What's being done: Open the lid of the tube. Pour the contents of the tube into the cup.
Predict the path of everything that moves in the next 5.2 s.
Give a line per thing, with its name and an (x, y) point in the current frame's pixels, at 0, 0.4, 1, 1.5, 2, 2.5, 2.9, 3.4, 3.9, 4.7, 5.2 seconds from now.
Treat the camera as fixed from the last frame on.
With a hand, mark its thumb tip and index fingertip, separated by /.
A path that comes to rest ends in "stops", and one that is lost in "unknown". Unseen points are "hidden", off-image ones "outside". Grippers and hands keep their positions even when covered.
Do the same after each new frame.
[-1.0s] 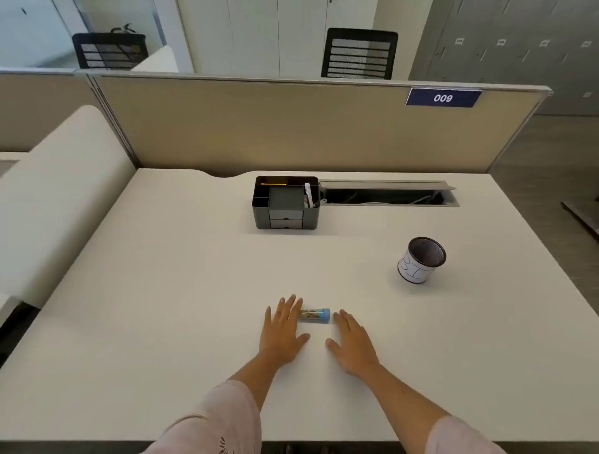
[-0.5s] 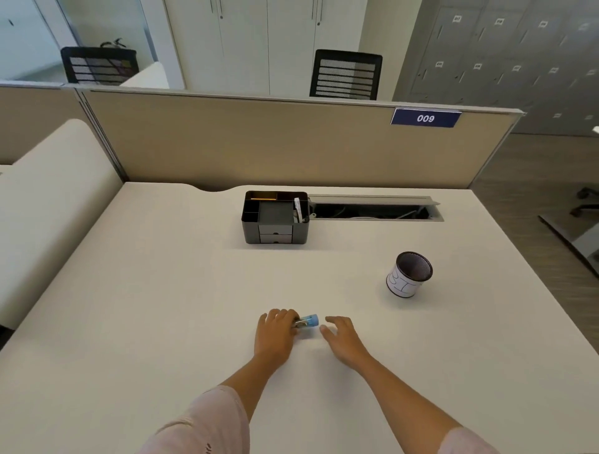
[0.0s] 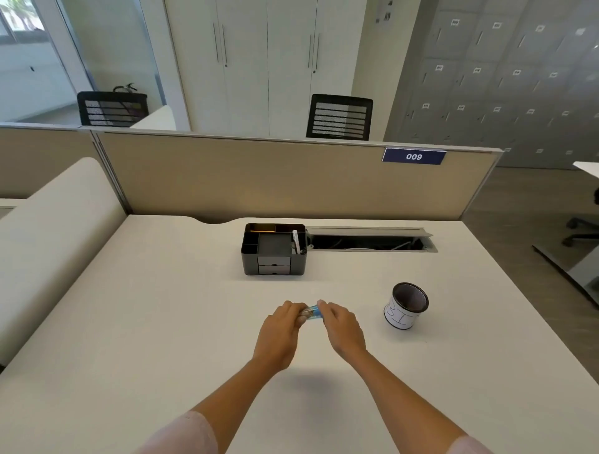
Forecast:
clear light-blue plastic tube: (309, 313) (310, 301) (304, 301) (288, 308) (280, 320) (282, 321) (302, 304) (395, 274) (425, 294) (426, 299) (381, 297)
small blue tube lid: (318, 311) (316, 312) (313, 315) (310, 317) (306, 365) (306, 366) stops
left hand: (303, 313)/(307, 307) (300, 289)/(308, 307) (298, 298)/(300, 309) (279, 308)/(285, 322) (272, 322)/(277, 337) (274, 323)/(280, 338) (293, 301)/(309, 318) (368, 281)/(377, 296) (393, 320)/(398, 300) (392, 319)/(402, 299) (343, 322)/(343, 300)
right hand: (321, 300)/(322, 324) (317, 283)/(322, 311) (316, 282)/(321, 303) (311, 305)/(309, 325) (299, 366)/(311, 364) (299, 367)/(312, 362) (307, 309)/(307, 299) (394, 278)/(389, 278) (432, 299)/(434, 295) (436, 304)/(427, 296) (393, 301)/(387, 296)

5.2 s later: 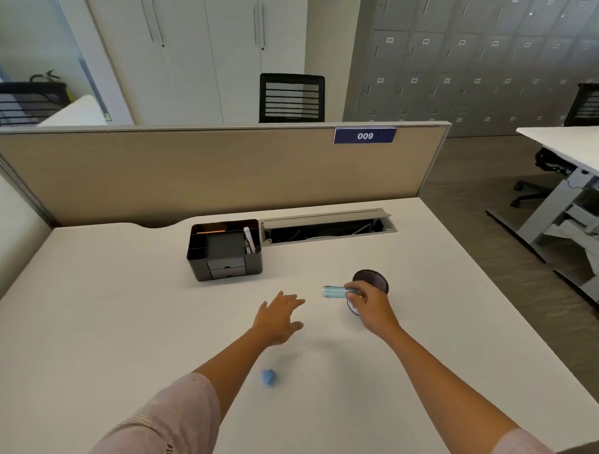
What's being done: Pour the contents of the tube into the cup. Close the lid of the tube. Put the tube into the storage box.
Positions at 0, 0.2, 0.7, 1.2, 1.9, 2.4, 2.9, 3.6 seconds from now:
clear light-blue plastic tube: (338, 292) (304, 322) (285, 352) (261, 334) (263, 322) (258, 314) (242, 278) (227, 248)
small blue tube lid: (269, 377) (269, 377) (248, 355) (244, 331) (248, 321) (243, 306) (228, 283) (215, 250)
left hand: (301, 322)/(301, 298) (280, 361)/(275, 336) (258, 356)/(251, 353) (243, 325)/(248, 330) (247, 315)/(247, 319) (245, 301)/(243, 301) (230, 318)/(220, 302) (218, 356)/(211, 322)
right hand: (350, 295)/(344, 290) (316, 324)/(310, 319) (296, 356)/(292, 352) (275, 337)/(271, 331) (275, 325)/(267, 318) (269, 320)/(266, 310) (249, 274)/(250, 270) (234, 244)/(233, 236)

